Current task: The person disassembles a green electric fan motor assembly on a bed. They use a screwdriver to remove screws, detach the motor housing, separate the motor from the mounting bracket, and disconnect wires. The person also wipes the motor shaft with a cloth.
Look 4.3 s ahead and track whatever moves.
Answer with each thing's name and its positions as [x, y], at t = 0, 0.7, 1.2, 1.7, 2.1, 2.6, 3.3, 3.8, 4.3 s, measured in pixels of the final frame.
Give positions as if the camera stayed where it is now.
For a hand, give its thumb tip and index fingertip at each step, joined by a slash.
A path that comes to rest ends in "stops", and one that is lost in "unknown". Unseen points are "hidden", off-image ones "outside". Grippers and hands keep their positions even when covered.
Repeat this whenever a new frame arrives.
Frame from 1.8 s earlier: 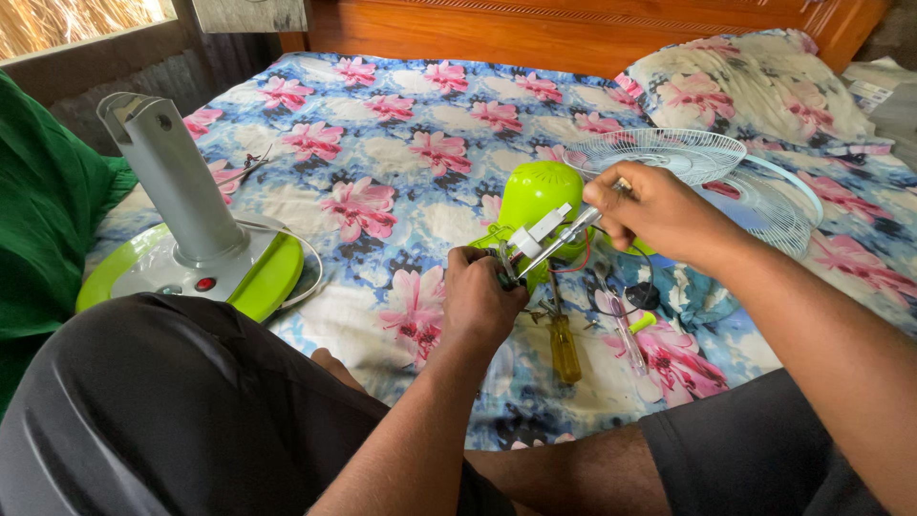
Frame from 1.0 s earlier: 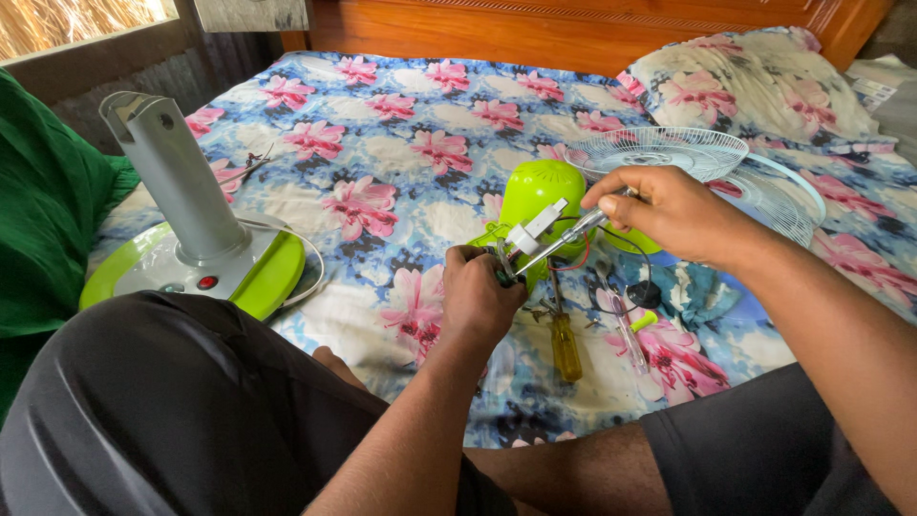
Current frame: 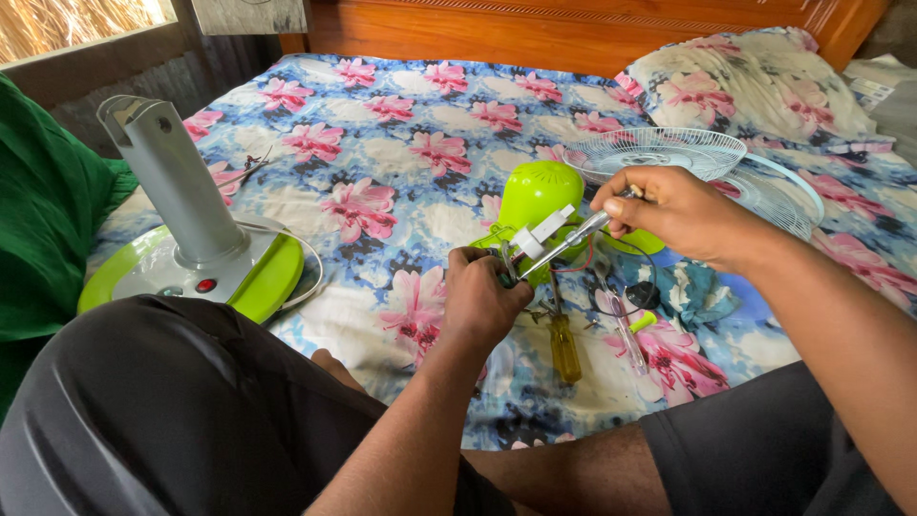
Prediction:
clear-handled tester screwdriver: [575, 236] [576, 233] [576, 237] [575, 233] [578, 228] [577, 223] [573, 228] [570, 222] [655, 277]
right hand: [608, 208]/[597, 212] [602, 192]/[591, 206] [604, 198]/[594, 194] [604, 205]/[590, 200] [605, 212]/[589, 176] [607, 201]/[596, 176] [603, 175]/[594, 170] [602, 183]/[597, 159] [601, 198]/[593, 200]

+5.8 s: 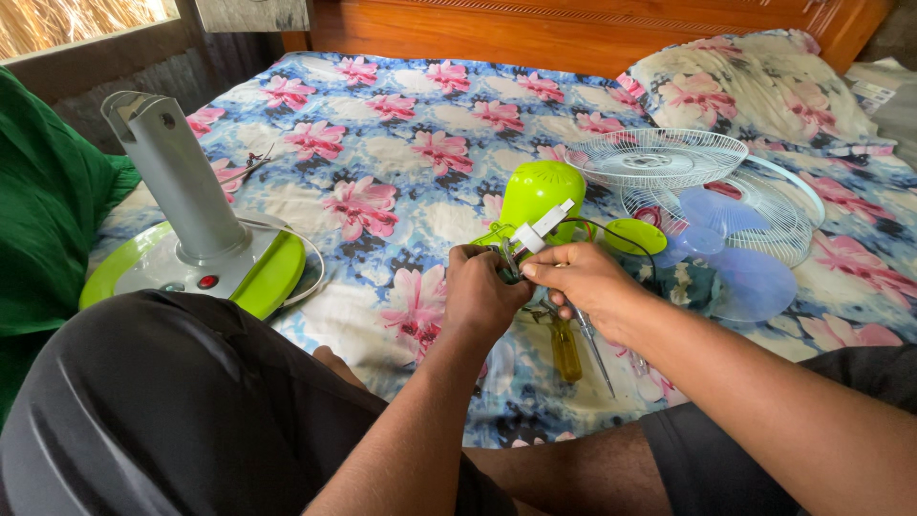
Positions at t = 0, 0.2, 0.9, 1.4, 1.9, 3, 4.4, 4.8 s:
fan motor assembly with green plate and white bracket: [507, 254] [507, 254] [498, 244] [474, 239] [427, 231] [469, 243] [501, 251] [500, 251]
clear-handled tester screwdriver: [589, 337] [584, 331] hidden hidden [657, 333] [565, 336] hidden [589, 344]
left hand: [525, 288]/[507, 273] [526, 289]/[507, 275] [513, 271]/[486, 260] [481, 251]/[456, 251] [435, 232]/[408, 236] [488, 268]/[465, 257] [512, 282]/[484, 258] [527, 288]/[487, 268]
right hand: [526, 271]/[527, 276] [529, 270]/[526, 273] [541, 307]/[536, 300] [535, 317]/[538, 317] [593, 280]/[593, 283] [500, 270]/[493, 264] [517, 279]/[522, 274] [526, 273]/[524, 288]

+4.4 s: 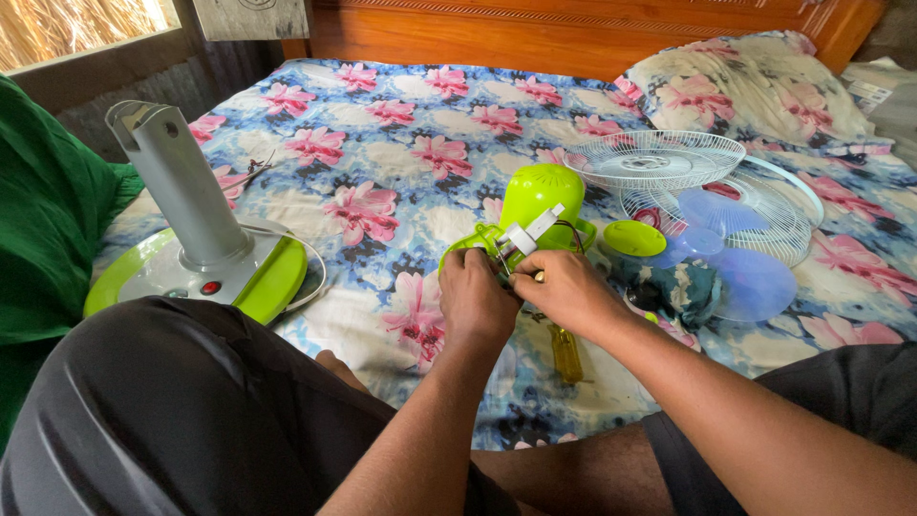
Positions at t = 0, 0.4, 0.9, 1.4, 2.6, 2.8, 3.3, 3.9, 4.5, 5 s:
fan motor assembly with green plate and white bracket: [502, 254] [501, 254] [502, 255] [514, 263] [470, 189] [458, 193] [474, 225] [486, 256] stops
clear-handled tester screwdriver: hidden [590, 346] [610, 337] [640, 309] [566, 324] [565, 336] [600, 310] [594, 318] [569, 285] [567, 266]
left hand: [512, 284]/[485, 261] [528, 290]/[488, 271] [512, 295]/[494, 270] [535, 290]/[513, 278] [443, 200]/[462, 209] [432, 199]/[451, 206] [459, 215]/[466, 232] [475, 244]/[478, 265] [458, 246]/[472, 263] [467, 244]/[481, 266]
right hand: [518, 281]/[522, 277] [527, 276]/[524, 291] [552, 285]/[549, 287] [579, 221]/[582, 248] [549, 252]/[553, 255] [526, 267]/[534, 269] [569, 254]/[566, 255] [570, 261]/[561, 262] [590, 231]/[581, 237] [582, 234]/[583, 212]

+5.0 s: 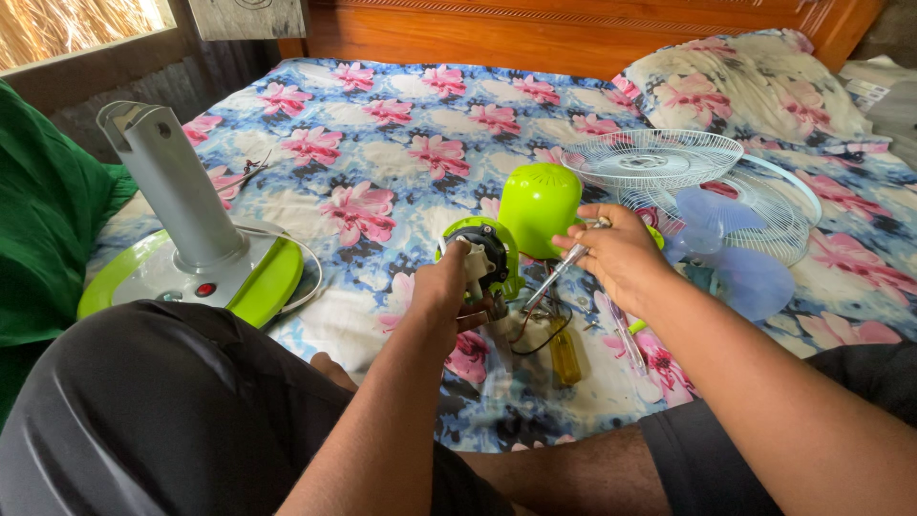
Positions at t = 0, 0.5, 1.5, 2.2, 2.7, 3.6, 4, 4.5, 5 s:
fan motor assembly with green plate and white bracket: [481, 259] [488, 259] [494, 259] [500, 254] [499, 259] [485, 262] [490, 259] stops
clear-handled tester screwdriver: [563, 267] [571, 353] [559, 348] [546, 368] [557, 372] [551, 363] [559, 370] stops
left hand: [462, 245]/[477, 267] [475, 245]/[483, 271] [481, 247]/[471, 271] [486, 244]/[468, 266] [489, 250]/[450, 273] [466, 248]/[476, 280] [481, 250]/[467, 282] [475, 246]/[486, 287] [481, 248]/[492, 284]
right hand: [578, 234]/[579, 213] [512, 294]/[512, 295] [512, 289]/[516, 298] [508, 288]/[512, 293] [507, 289]/[508, 299] [517, 291]/[504, 293] [507, 290]/[506, 298] stops

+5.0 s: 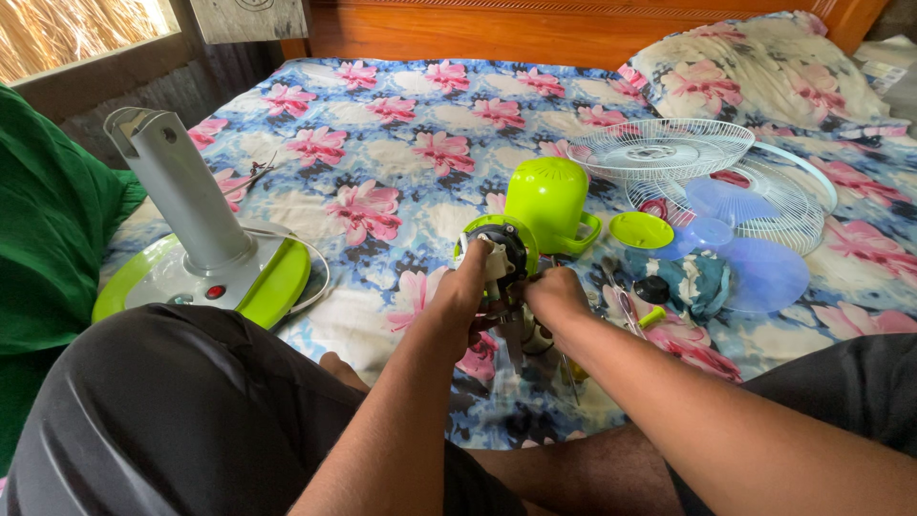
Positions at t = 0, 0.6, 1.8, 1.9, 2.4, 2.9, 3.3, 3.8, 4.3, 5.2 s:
fan motor assembly with green plate and white bracket: [499, 255] [499, 257] [496, 257] [495, 257] [495, 259] [494, 259] [494, 258] [480, 268] [463, 267] [444, 214]
clear-handled tester screwdriver: [566, 364] [559, 364] [543, 233] [539, 237] [533, 237] [529, 238] [549, 224] [588, 309] [606, 318] [612, 282]
left hand: [484, 244]/[497, 281] [489, 246]/[496, 281] [486, 244]/[502, 283] [483, 243]/[503, 281] [480, 244]/[502, 282] [479, 245]/[501, 285] [478, 244]/[492, 275] [445, 251]/[440, 276] [415, 264]/[431, 276] [406, 252]/[427, 241]
right hand: [514, 287]/[518, 292] [514, 285]/[518, 289] [542, 202]/[548, 197] [536, 207]/[541, 201] [524, 223]/[529, 214] [523, 226]/[522, 217] [543, 188]/[537, 169] [566, 269]/[574, 280] [559, 274]/[553, 282] [561, 226]/[557, 237]

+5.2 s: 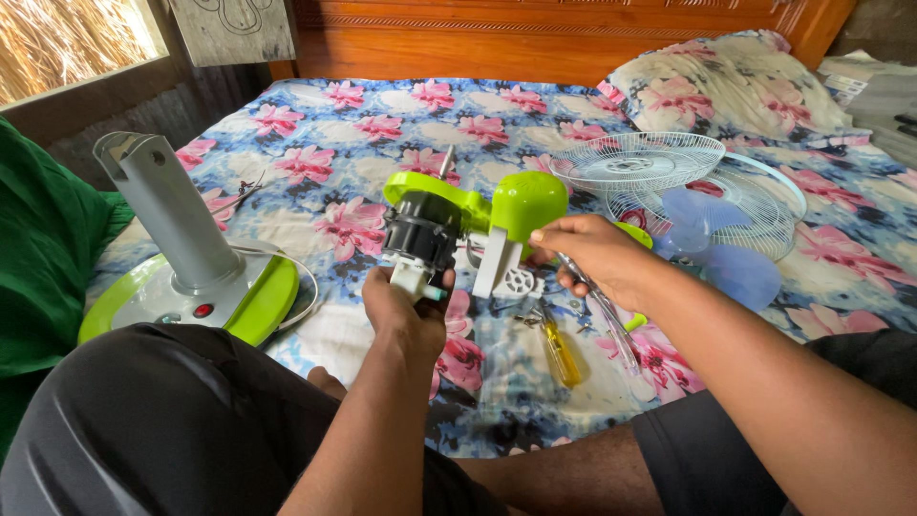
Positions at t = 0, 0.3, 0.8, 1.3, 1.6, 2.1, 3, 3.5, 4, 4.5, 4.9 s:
fan motor assembly with green plate and white bracket: [427, 229] [417, 220] [428, 219] [416, 218] [428, 226] [428, 212] [433, 226] [433, 218] [458, 259] [480, 283] [467, 290]
clear-handled tester screwdriver: [590, 291] [591, 299] [577, 318] [564, 291] [565, 296] [549, 308] [554, 309] [550, 313] [561, 299] [543, 320] [575, 300]
left hand: [390, 267]/[410, 256] [389, 261]/[414, 240] [394, 262]/[421, 238] [402, 265]/[431, 243] [414, 273]/[450, 257] [395, 259]/[412, 256] [406, 269]/[424, 271] [402, 264]/[417, 261] [408, 275]/[404, 285] [483, 232]/[481, 266] [478, 269]/[458, 240]
right hand: [539, 238]/[537, 249] [531, 221]/[525, 243] [523, 233]/[520, 251] [501, 220]/[494, 218] [510, 221]/[515, 226] [531, 239]/[531, 238] [538, 236]/[541, 238] [540, 237]/[543, 241] [529, 230]/[537, 236] [496, 240]/[495, 262] [529, 224]/[524, 236]

